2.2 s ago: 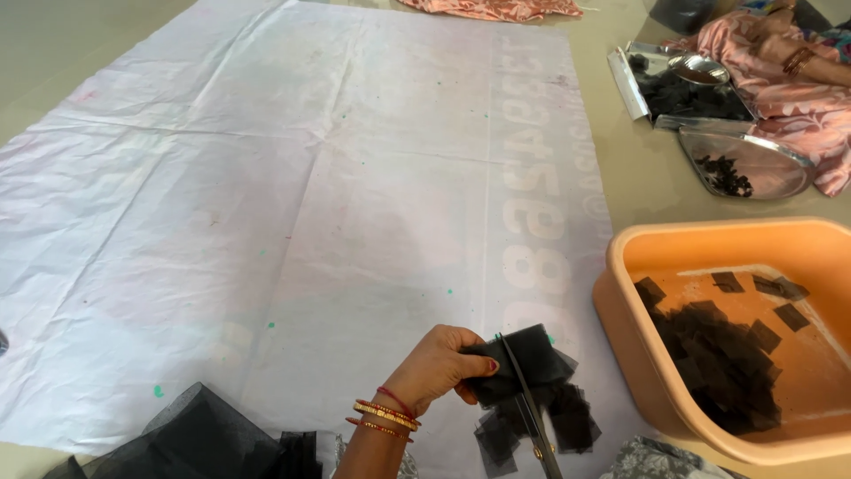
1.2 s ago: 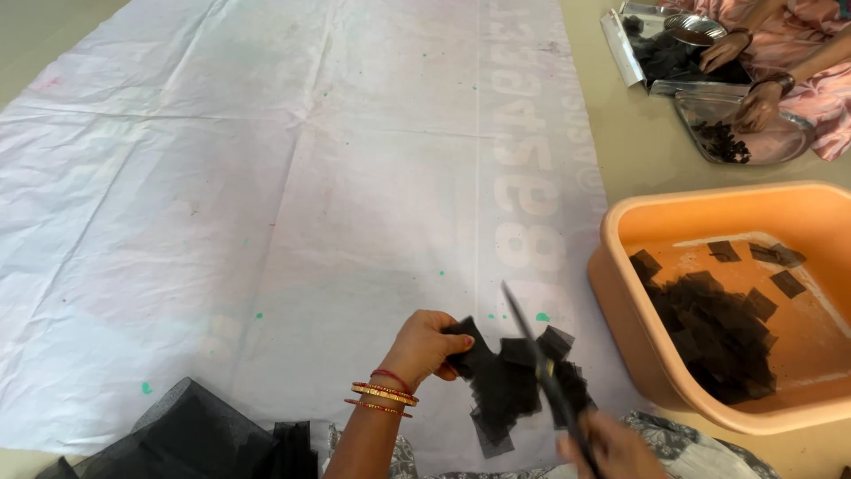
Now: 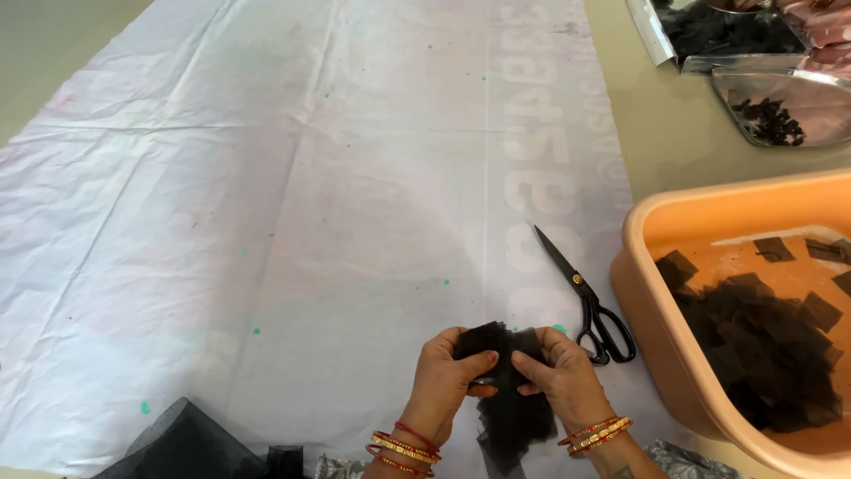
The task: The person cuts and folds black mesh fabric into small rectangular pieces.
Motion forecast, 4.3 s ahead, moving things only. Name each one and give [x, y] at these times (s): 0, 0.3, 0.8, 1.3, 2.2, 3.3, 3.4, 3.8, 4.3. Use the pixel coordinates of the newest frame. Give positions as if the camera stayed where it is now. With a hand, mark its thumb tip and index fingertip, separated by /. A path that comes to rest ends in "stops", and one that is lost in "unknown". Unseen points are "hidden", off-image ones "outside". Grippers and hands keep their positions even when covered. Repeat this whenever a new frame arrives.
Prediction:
left hand: [492, 346]/[488, 342] [490, 346]/[485, 338] [502, 348]/[495, 340] [472, 340]/[482, 338] [493, 347]/[495, 344] [479, 339]/[479, 337] [473, 334]/[472, 335] [491, 344]/[482, 349] [499, 346]/[491, 354]
right hand: [516, 352]/[511, 349] [543, 338]/[536, 336] [519, 348]/[516, 350] [533, 357]/[523, 341] [518, 345]/[515, 347] [530, 340]/[520, 342] [534, 341]/[522, 344] [517, 340]/[508, 340] [511, 347]/[506, 343]

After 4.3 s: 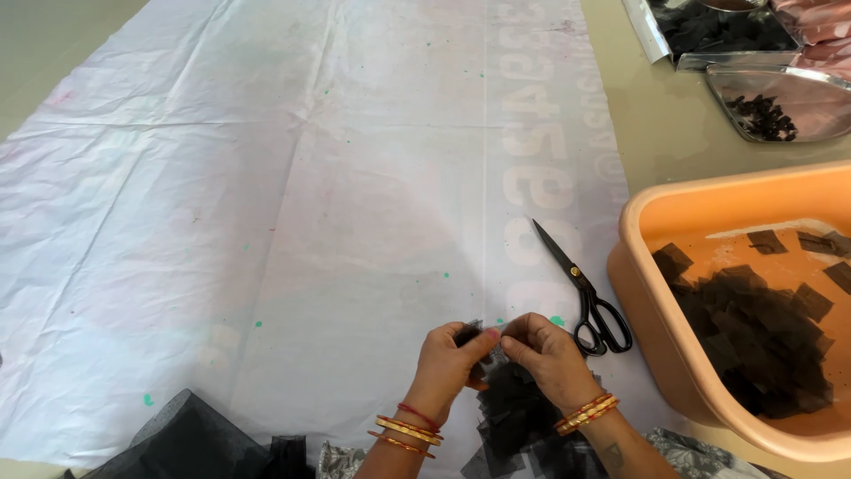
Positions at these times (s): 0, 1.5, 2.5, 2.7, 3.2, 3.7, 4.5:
folded black mesh stack: [475, 341] [474, 358] hidden hidden hidden hidden hidden
bunch of black mesh squares: [520, 415] [520, 415] [517, 367] [511, 368] [505, 371] [517, 381] [509, 389]
left hand: [496, 337]/[488, 346] [482, 337]/[475, 346] [482, 328]/[476, 330] [490, 339]/[485, 333] [484, 343]/[475, 344] [468, 320]/[473, 328] [471, 323]/[472, 333]
right hand: [508, 339]/[503, 335] [534, 334]/[530, 335] [533, 358]/[518, 336] [533, 343]/[520, 326] [528, 336]/[516, 325] [538, 322]/[540, 343] [524, 348]/[526, 352]

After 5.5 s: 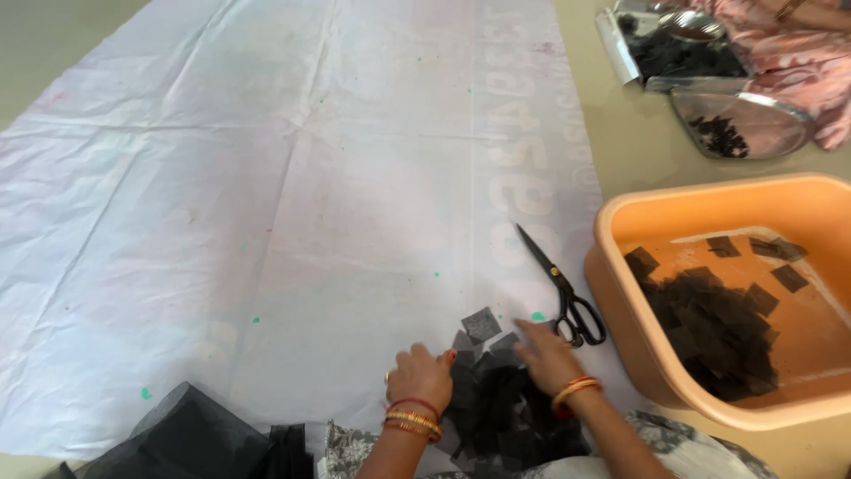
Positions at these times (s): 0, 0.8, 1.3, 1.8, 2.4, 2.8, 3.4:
bunch of black mesh squares: [499, 403] [496, 364] [723, 284] [684, 313] stops
left hand: [455, 351]/[424, 355] [498, 347]/[503, 347] [726, 242]/[708, 233] [498, 364]/[497, 328] [471, 428]/[483, 391] [481, 400]/[483, 387] [537, 355]/[540, 341]
right hand: [516, 346]/[515, 322] [516, 352]/[494, 348] [762, 262]/[783, 249] [521, 376]/[557, 357] [508, 451]/[532, 386] [496, 407]/[491, 386] [620, 362]/[618, 338]

